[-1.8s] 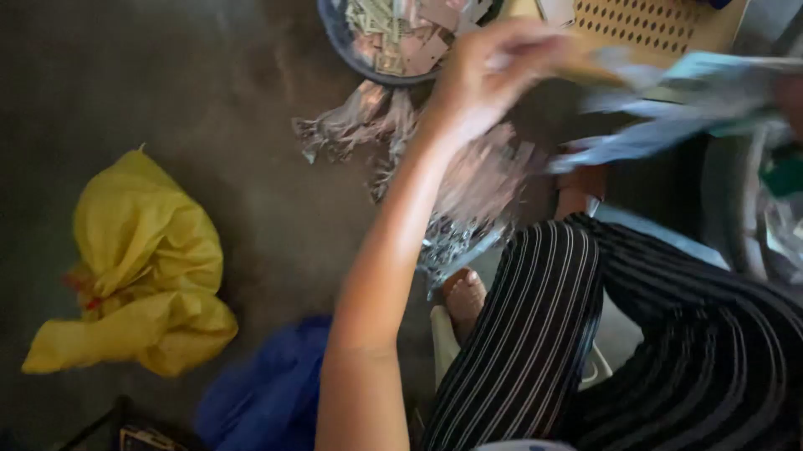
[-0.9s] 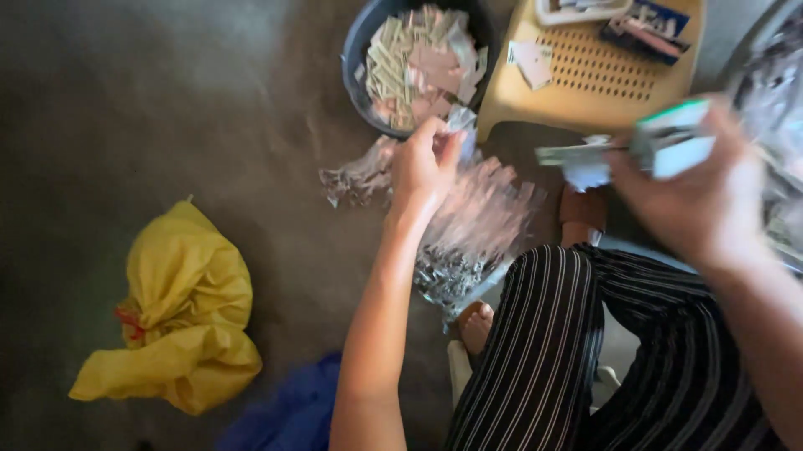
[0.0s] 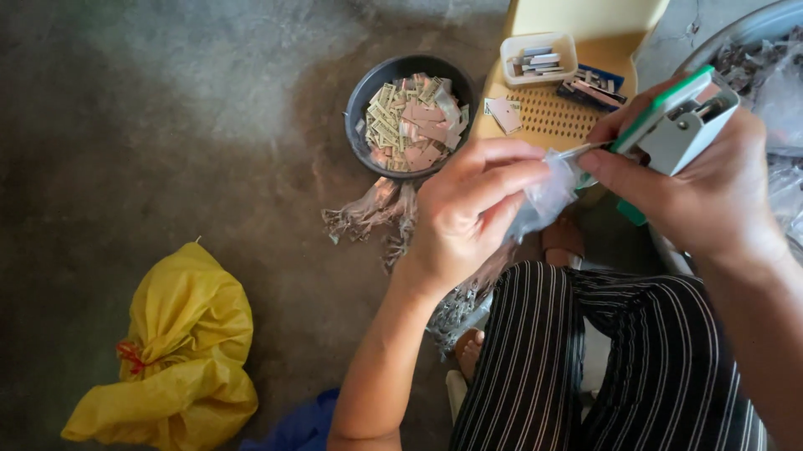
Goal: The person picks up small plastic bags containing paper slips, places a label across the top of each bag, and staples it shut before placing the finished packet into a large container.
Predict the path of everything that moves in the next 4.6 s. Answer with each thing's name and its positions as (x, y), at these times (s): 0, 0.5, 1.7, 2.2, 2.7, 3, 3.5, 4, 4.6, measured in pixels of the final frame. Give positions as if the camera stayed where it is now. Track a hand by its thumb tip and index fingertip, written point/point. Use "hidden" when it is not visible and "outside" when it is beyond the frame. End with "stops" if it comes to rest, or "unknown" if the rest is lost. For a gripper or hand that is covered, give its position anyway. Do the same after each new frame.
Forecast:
green and white stapler: (671, 128) (652, 152) hidden hidden (665, 179) (675, 124) (616, 125) (690, 180) (727, 140)
labelled bundle of clear bags: (548, 188) (534, 189) (548, 156) (574, 156) (594, 156) (574, 158) (511, 177) (558, 237) (543, 230)
small clear plastic bag: hidden hidden hidden hidden (450, 228) (451, 187) (538, 159) (558, 237) (546, 237)
left hand: (532, 185)/(540, 169) (535, 179)/(511, 166) (533, 157)/(530, 133) (467, 258)/(466, 251) (453, 225)/(451, 225) (458, 174)/(457, 179) (531, 231)/(523, 204) (554, 208)/(575, 195) (547, 197)/(535, 181)
right hand: (587, 160)/(617, 128) (579, 169)/(607, 153) unknown

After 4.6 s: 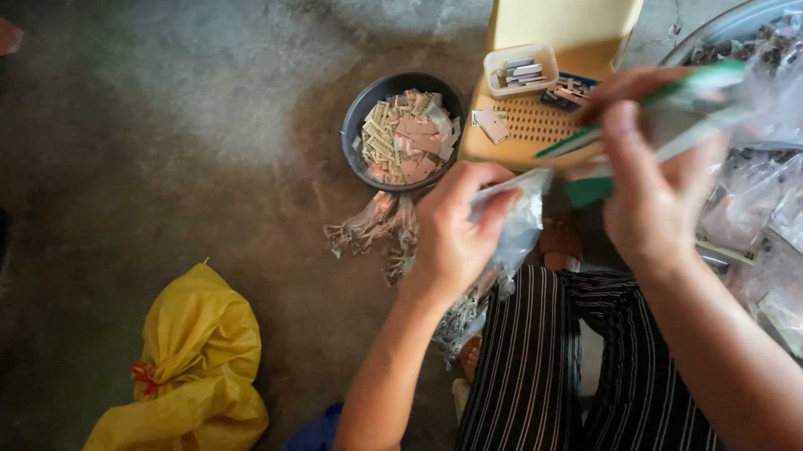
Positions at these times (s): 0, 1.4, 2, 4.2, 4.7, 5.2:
green and white stapler: (659, 123) (553, 174) (521, 189) hidden hidden hidden
labelled bundle of clear bags: (517, 219) (498, 201) (471, 221) hidden hidden hidden
printed paper label: hidden hidden (496, 114) (462, 138) (482, 141) (519, 177)
left hand: (519, 189)/(505, 175) (519, 218)/(464, 157) (459, 205)/(458, 185) (467, 152)/(471, 137) (483, 150)/(479, 154) (559, 140)/(562, 140)
right hand: (598, 103)/(612, 97) (520, 194)/(534, 171) (514, 204)/(527, 180) unknown

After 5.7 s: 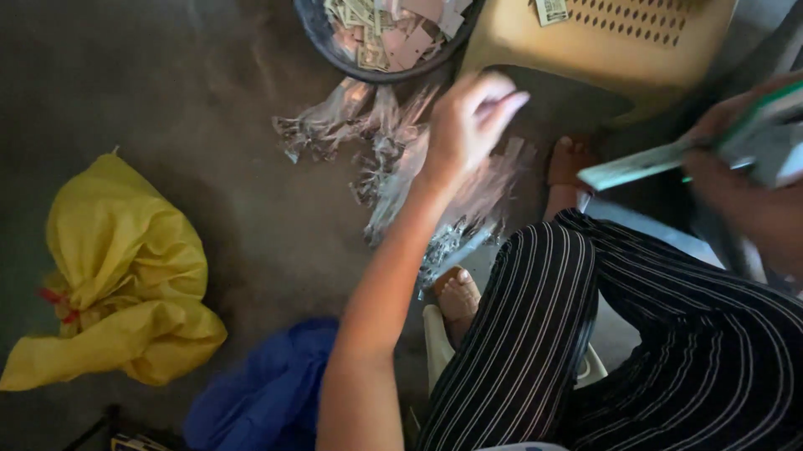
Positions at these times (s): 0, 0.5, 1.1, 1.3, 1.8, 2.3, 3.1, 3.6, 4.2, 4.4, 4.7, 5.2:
green and white stapler: (765, 132) (787, 111) outside outside outside outside outside (797, 151) (718, 88) outside outside outside
printed paper label: (634, 167) (666, 104) (610, 47) (642, 127) (712, 139) (666, 151) (723, 104) (738, 92) (605, 122) (629, 104) (684, 138) (644, 141)
small clear plastic bag: hidden (454, 116) (621, 83) (614, 160) (643, 263) (625, 263) (641, 158) (645, 134) (609, 163) (630, 179) (651, 210) (597, 253)
small clear plastic bag: hidden hidden hidden hidden hidden hidden hidden (438, 145) (605, 97) (613, 138) (629, 212) (585, 256)
left hand: (525, 108)/(513, 99) (439, 140)/(436, 141) (627, 224)/(596, 185) (683, 220)/(632, 136) (688, 229)/(760, 204) (672, 167)/(653, 149) (520, 133)/(518, 122) (445, 158)/(441, 164) (584, 155)/(571, 125) (619, 202)/(577, 147) (622, 184)/(673, 157) (610, 170)/(581, 137)
right hand: (692, 161)/(703, 143) (719, 114)/(735, 113) (680, 63)/outside (714, 126)/outside (720, 160)/(797, 102) outside unknown

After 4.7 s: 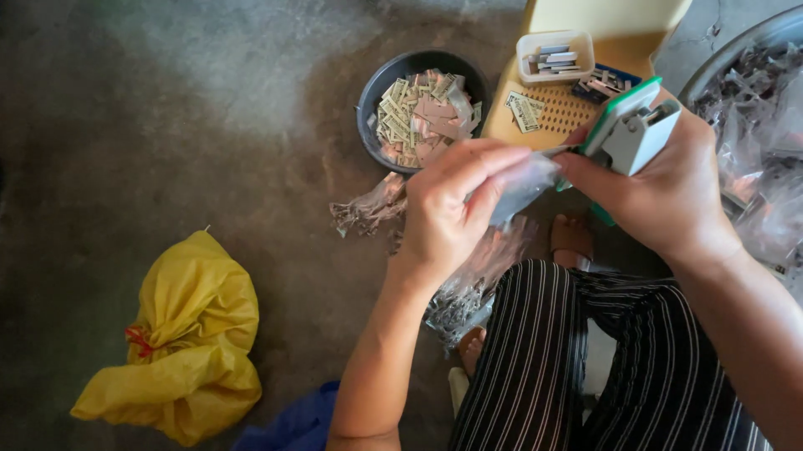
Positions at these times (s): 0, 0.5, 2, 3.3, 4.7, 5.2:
green and white stapler: (627, 132) (696, 120) (648, 177) (649, 148) (604, 119) (676, 135)
printed paper label: (540, 155) (530, 165) (595, 155) (550, 157) (554, 186) (569, 178)
small clear plastic bag: (527, 188) (516, 228) (550, 186) (544, 206) (562, 232) (566, 223)
small clear plastic bag: (517, 190) (510, 230) hidden hidden hidden hidden
small clear plastic bag: hidden hidden (427, 208) (530, 191) hidden hidden
left hand: (504, 169)/(514, 150) (514, 179)/(493, 160) (427, 229)/(421, 229) (549, 189)/(540, 149) (549, 187)/(542, 179) (551, 183)/(540, 182)
right hand: (561, 163)/(588, 141) (612, 122)/(648, 102) (628, 164)/(638, 146) (573, 174)/(611, 138) (571, 96)/(573, 111) (708, 85)/(661, 103)

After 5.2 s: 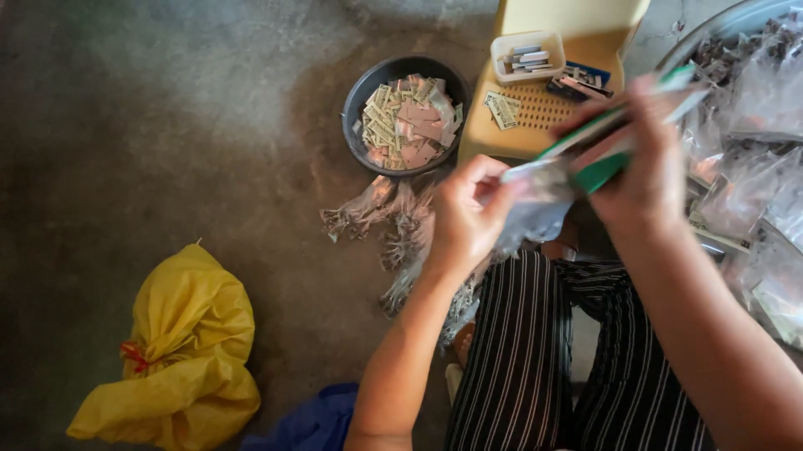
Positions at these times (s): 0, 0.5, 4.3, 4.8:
green and white stapler: (624, 129) (602, 146) hidden hidden
printed paper label: (533, 173) (518, 157) hidden hidden
small clear plastic bag: (533, 215) (516, 208) hidden hidden
printed paper label: (502, 109) (502, 109) (520, 113) (549, 129)
left hand: (518, 179)/(508, 178) (520, 184)/(476, 148) (500, 114)/(495, 106) (436, 209)/(435, 204)
right hand: (647, 83)/(609, 101) (550, 173)/(566, 164) unknown

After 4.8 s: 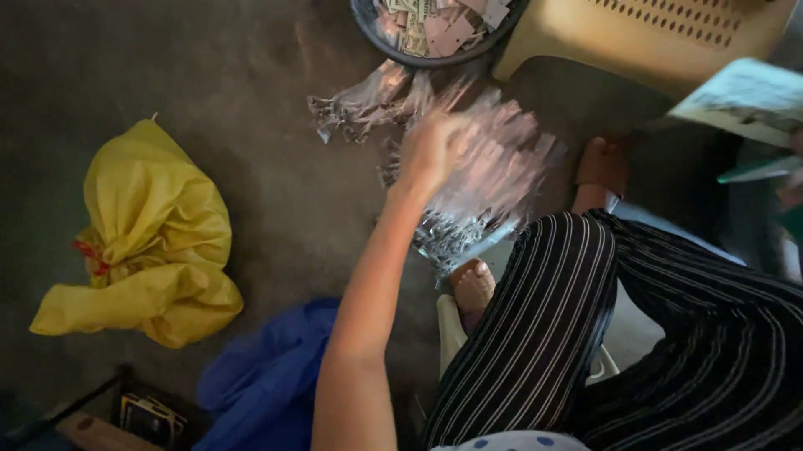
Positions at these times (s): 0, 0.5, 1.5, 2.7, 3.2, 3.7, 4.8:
printed paper label: (688, 40) (740, 85) outside (680, 97) (723, 94) (753, 93) outside
small clear plastic bag: hidden (457, 110) (760, 242) (637, 201) (684, 171) (719, 149) (737, 239)
small clear plastic bag: hidden hidden hidden hidden (469, 155) (509, 90) (680, 275)
left hand: (471, 131)/(471, 123) (456, 132)/(444, 125) (801, 209)/outside (686, 115)/(687, 76) (490, 173)/(480, 169) (497, 110)/(489, 101) (739, 192)/(780, 170)

